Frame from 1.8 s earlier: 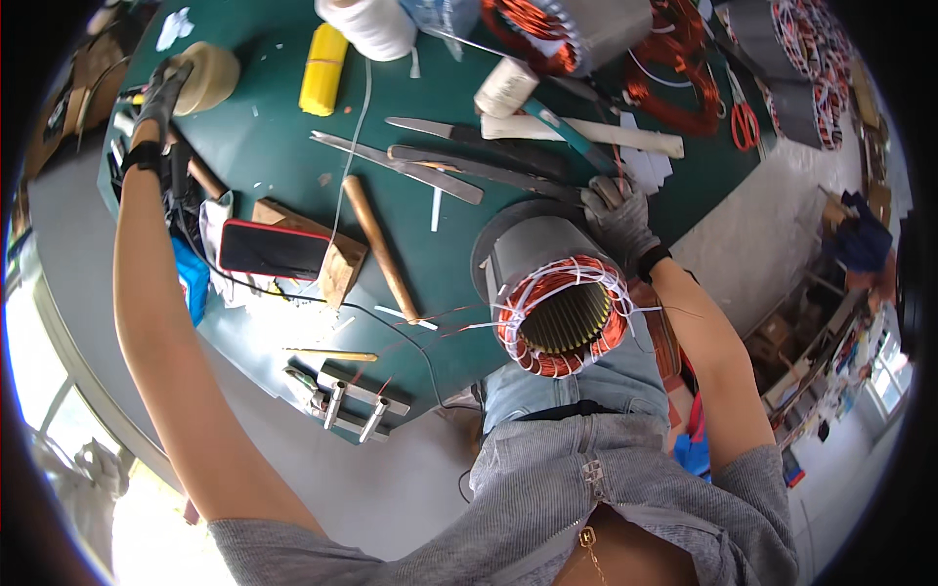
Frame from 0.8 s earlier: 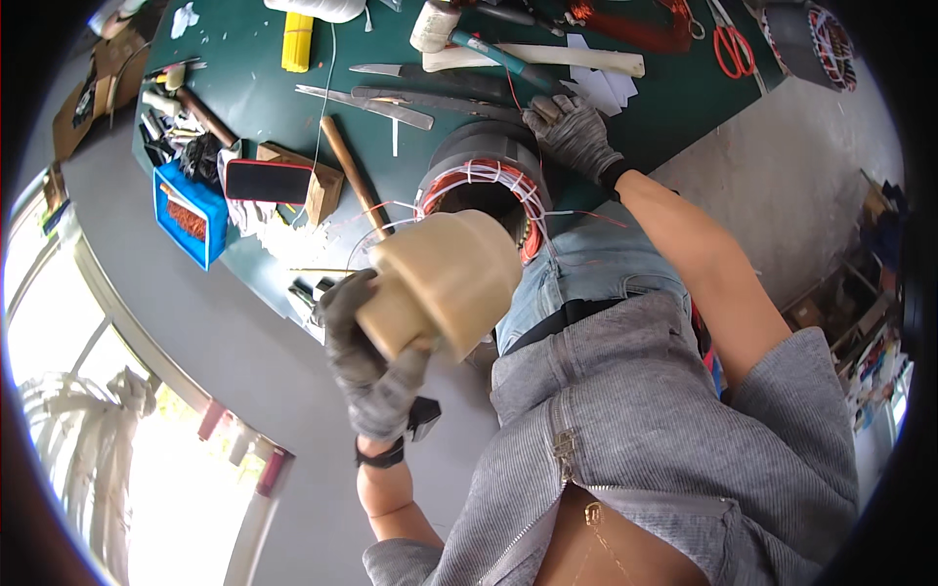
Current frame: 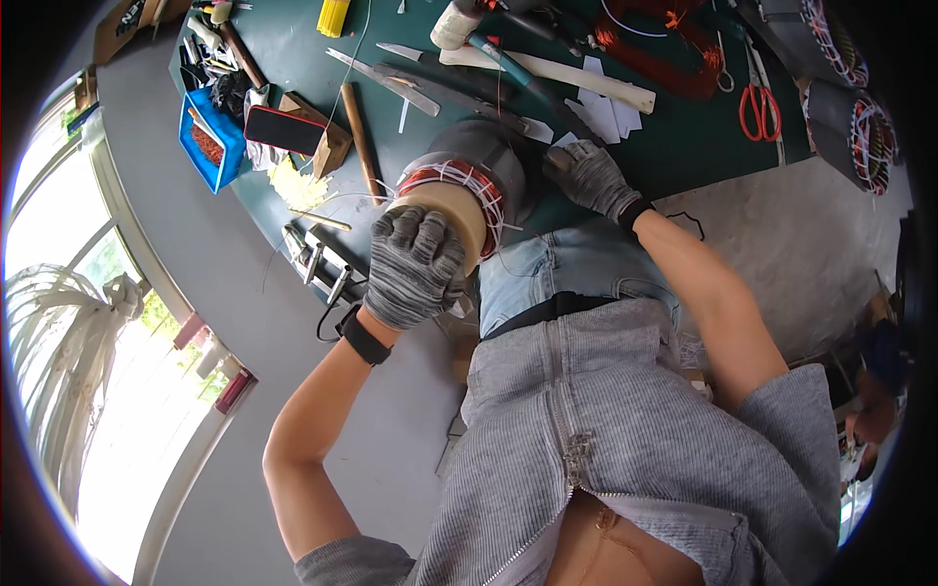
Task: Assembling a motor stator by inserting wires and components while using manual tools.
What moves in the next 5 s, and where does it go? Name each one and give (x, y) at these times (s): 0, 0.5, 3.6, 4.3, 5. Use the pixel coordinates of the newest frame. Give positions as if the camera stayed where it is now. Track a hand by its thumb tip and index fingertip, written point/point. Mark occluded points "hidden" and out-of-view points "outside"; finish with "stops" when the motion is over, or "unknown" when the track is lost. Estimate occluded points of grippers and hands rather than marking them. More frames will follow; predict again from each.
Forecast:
stator with laced copper windings: (466, 179) (466, 179) (456, 183) stops
long white plastic stick: (554, 72) (554, 72) (565, 63) (477, 162) (493, 112)
left hand: (455, 270)/(451, 233) (447, 238)/(437, 216) (458, 261)/(456, 239) (442, 239)/(432, 212) (458, 264)/(457, 229)
right hand: (556, 175)/(548, 168) (560, 182)/(551, 164) (586, 142)/(579, 152) (542, 229)/(545, 214) (548, 181)/(548, 178)

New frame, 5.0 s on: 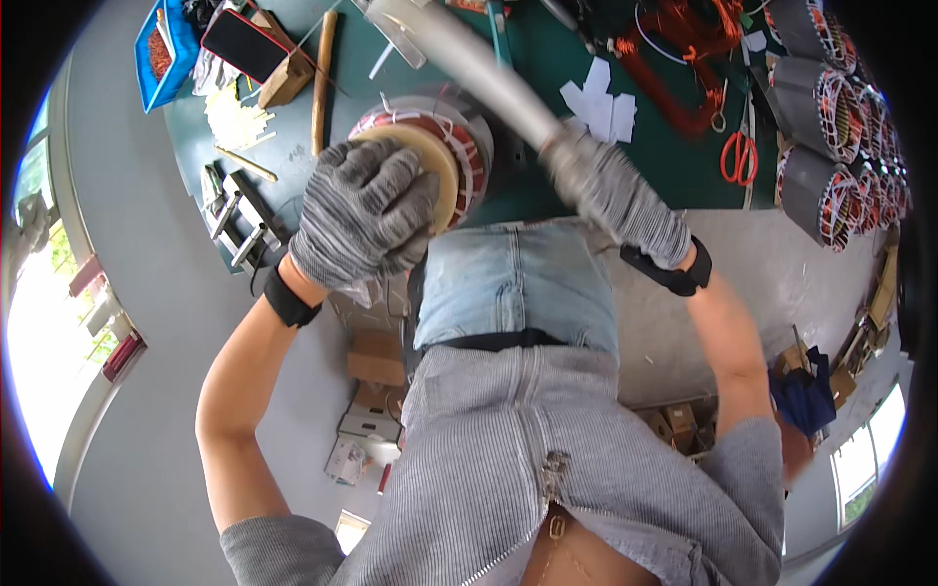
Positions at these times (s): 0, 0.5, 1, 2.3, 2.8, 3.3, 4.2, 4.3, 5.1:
beige plastic forming plug: (413, 168) (413, 176) (411, 179) (419, 168) (417, 166) (422, 175) (434, 180) stops
stator with laced copper windings: (434, 141) (430, 150) (423, 149) (430, 143) (424, 142) (434, 143) (456, 153) (442, 156) (452, 150)
long white plastic stick: (491, 81) (461, 118) (443, 119) (433, 106) (444, 104) (477, 111) (514, 103) (544, 99) (513, 91)
left hand: (417, 231)/(430, 186) (416, 212)/(427, 167) (414, 193)/(413, 155) (430, 223)/(438, 184) (431, 223)/(439, 187) (431, 190)/(426, 156) (406, 236)/(432, 188) (405, 235)/(431, 187) (424, 209)/(424, 166)
right hand: (542, 161)/(534, 162) (537, 183)/(539, 170) (504, 199)/(507, 195) (505, 127)/(506, 134) (523, 146)/(521, 165) (524, 184)/(518, 171) (554, 162)/(533, 183) (572, 153)/(546, 173) (562, 185)/(555, 205)

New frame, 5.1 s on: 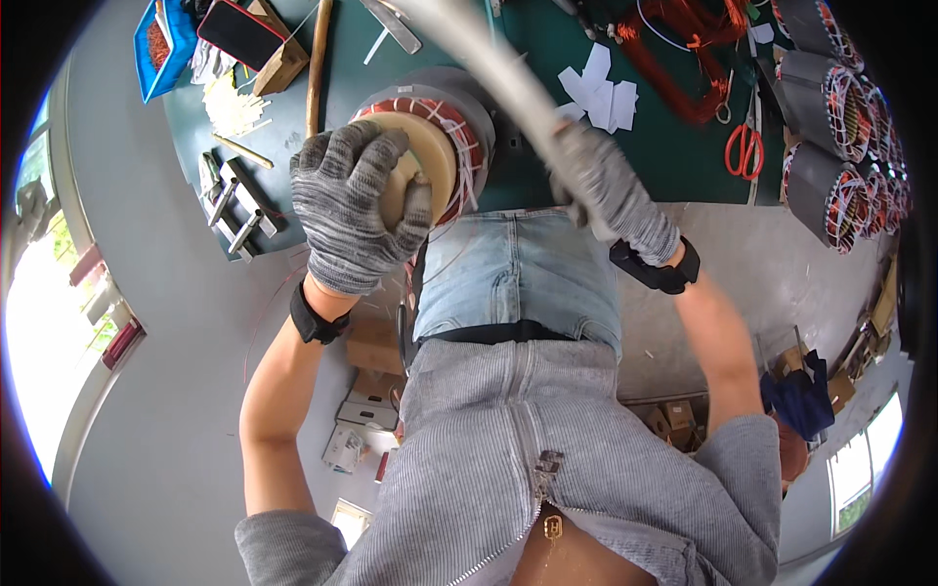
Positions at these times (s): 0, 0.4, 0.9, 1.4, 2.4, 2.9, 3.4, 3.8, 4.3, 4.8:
beige plastic forming plug: (410, 166) (414, 144) (402, 141) (386, 148) (423, 143) (428, 159) (417, 176) (420, 163) (377, 170) (350, 158)
stator with laced copper windings: (434, 132) (422, 117) (425, 121) (428, 123) (428, 134) (432, 134) (427, 140) (434, 131) (424, 130) (429, 108)
long white plastic stick: (501, 73) (453, 97) (481, 82) (518, 52) (460, 104) (542, 83) (472, 108) (535, 89) (514, 41) (438, 33)
left hand: (407, 193)/(405, 149) (404, 162)/(390, 130) (409, 160)/(383, 134) (420, 195)/(419, 152) (408, 188)/(407, 145) (399, 165)/(384, 132) (391, 206)/(405, 142) (396, 169)/(369, 117) (418, 171)/(361, 113) (439, 183)/(393, 113)
right hand: (552, 168)/(547, 188) (511, 170)/(500, 180) (539, 145)/(525, 172) (530, 118)/(518, 121) (508, 175)/(514, 150) (505, 176)/(514, 161) (509, 178)/(516, 169) (501, 171)/(505, 168) (535, 130)/(531, 69) (545, 81)/(488, 33)

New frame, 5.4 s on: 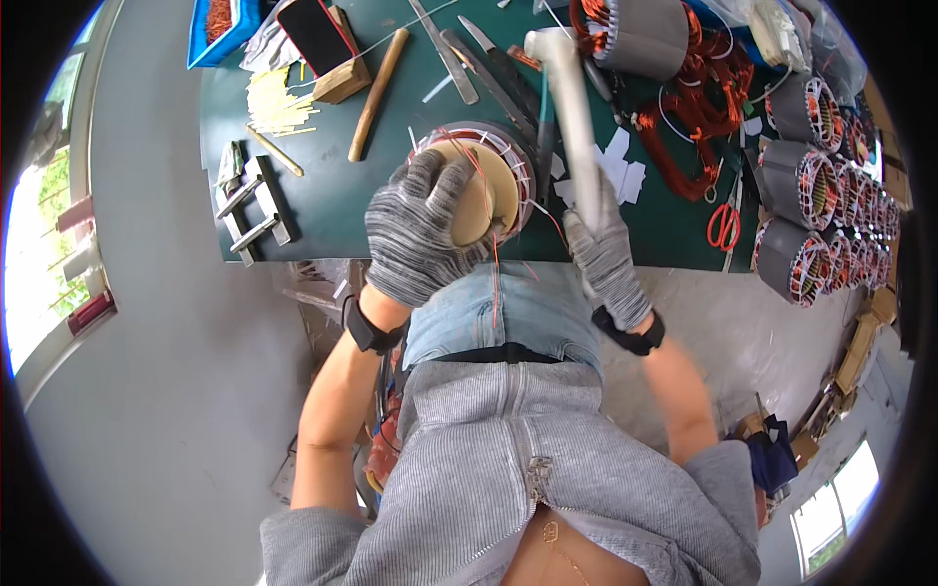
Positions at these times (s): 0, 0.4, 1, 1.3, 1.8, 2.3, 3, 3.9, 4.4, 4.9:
beige plastic forming plug: (472, 190) (306, 78) outside outside stops
stator with laced copper windings: (481, 167) (473, 185) (473, 185) (473, 185) (473, 185) (473, 185) (477, 182) (480, 182) (473, 191) (514, 241)
long white plastic stick: (575, 125) (615, 159) (488, 57) (498, 64) stops
left hand: (487, 221)/(476, 156) (293, 90)/(246, 54) outside (462, 199)/(476, 159) (219, 239)/(240, 258) (373, 192)/(368, 181) (401, 132)/(406, 124) (432, 137)/(436, 122) (413, 160)/(412, 142) (93, 367)/(108, 338)
right hand: (560, 227)/(577, 174) (599, 238)/(617, 207) (519, 103)/(523, 71) (569, 208)/(532, 163) (661, 175)/(634, 202) (598, 158)/(595, 141) (429, 63)/(399, 54) (466, 116)/(453, 109) (547, 128)/(522, 88) (772, 119)/(731, 91)

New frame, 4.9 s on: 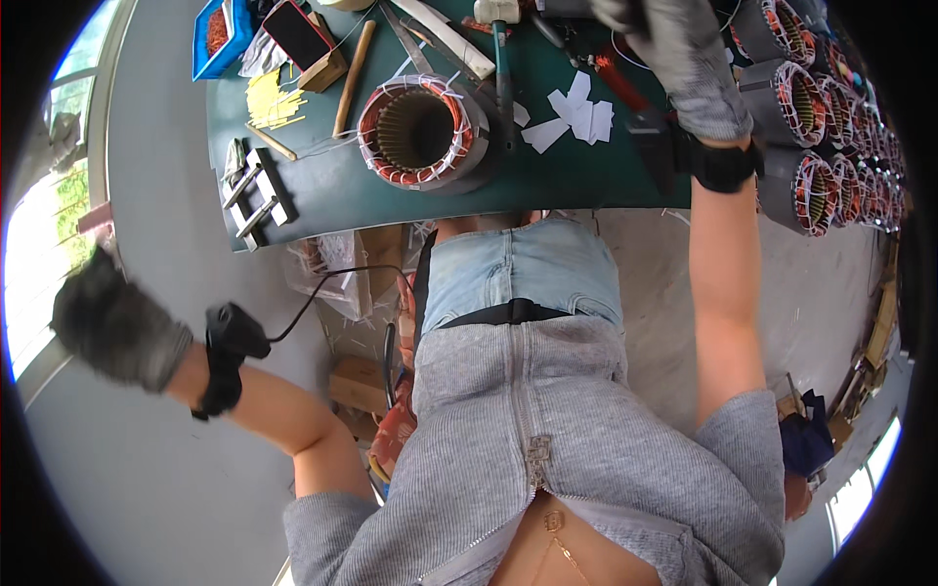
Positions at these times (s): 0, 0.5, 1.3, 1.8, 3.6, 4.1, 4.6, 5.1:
dark flat metal scraper: (443, 51) (443, 51) (443, 51) (443, 51) (550, 266) (539, 317) (513, 348) (507, 332)
left hand: (89, 273)/(105, 251) (473, 154)/(440, 141) (363, 172)/(351, 154) (300, 261)/(305, 260) (440, 208)/(456, 197) (464, 222)/(491, 217) (461, 241)/(482, 237) (468, 242)/(483, 236)
right hand: outside (543, 171)/(534, 173) (501, 118)/(500, 109) (629, 118)/(620, 125) (572, 220)/(550, 227) (525, 290)/(535, 279) (489, 286)/(497, 295) (490, 279)/(489, 277)

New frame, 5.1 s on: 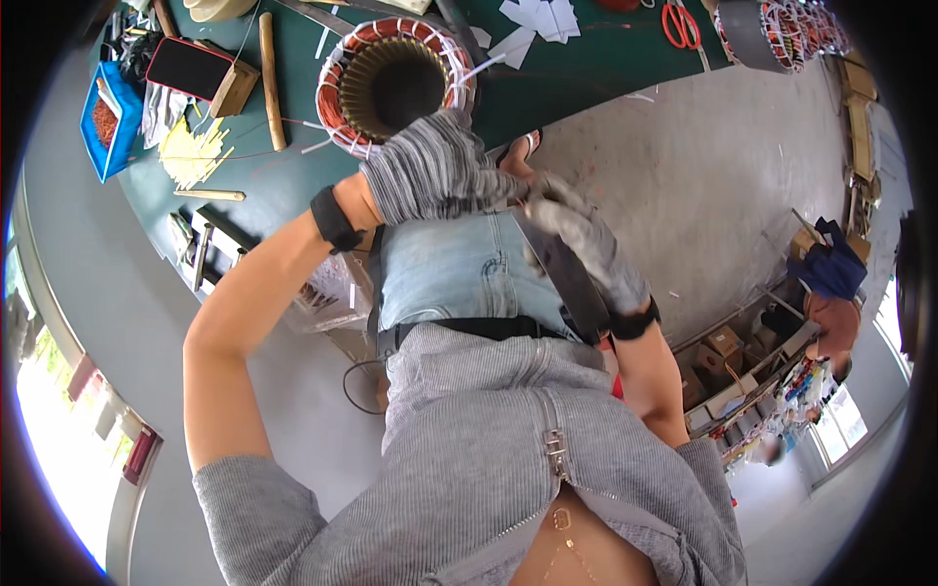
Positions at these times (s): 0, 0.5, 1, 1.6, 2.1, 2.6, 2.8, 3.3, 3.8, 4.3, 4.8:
dark flat metal scraper: (563, 272) (566, 250) (534, 226) (546, 278) (557, 260) (521, 222) (543, 288) (571, 285) (560, 241) (587, 297) (629, 254)
left hand: (491, 190)/(506, 176) (487, 195)/(514, 185) (482, 191)/(498, 185) (478, 193)/(509, 188) (481, 189)/(513, 184) (491, 194)/(497, 190) (487, 191)/(505, 188) (485, 189)/(510, 179) (482, 194)/(512, 182) (482, 202)/(499, 184) (557, 90)/(577, 69)
right hand: (543, 220)/(536, 219) (550, 199)/(536, 210) (531, 230)/(534, 196) (526, 222)/(523, 211) (538, 199)/(517, 209) (518, 225)/(523, 211) (535, 216)/(530, 230) (567, 217)/(547, 249) (534, 236)/(541, 219) (559, 232)/(562, 230) (631, 217)/(606, 212)

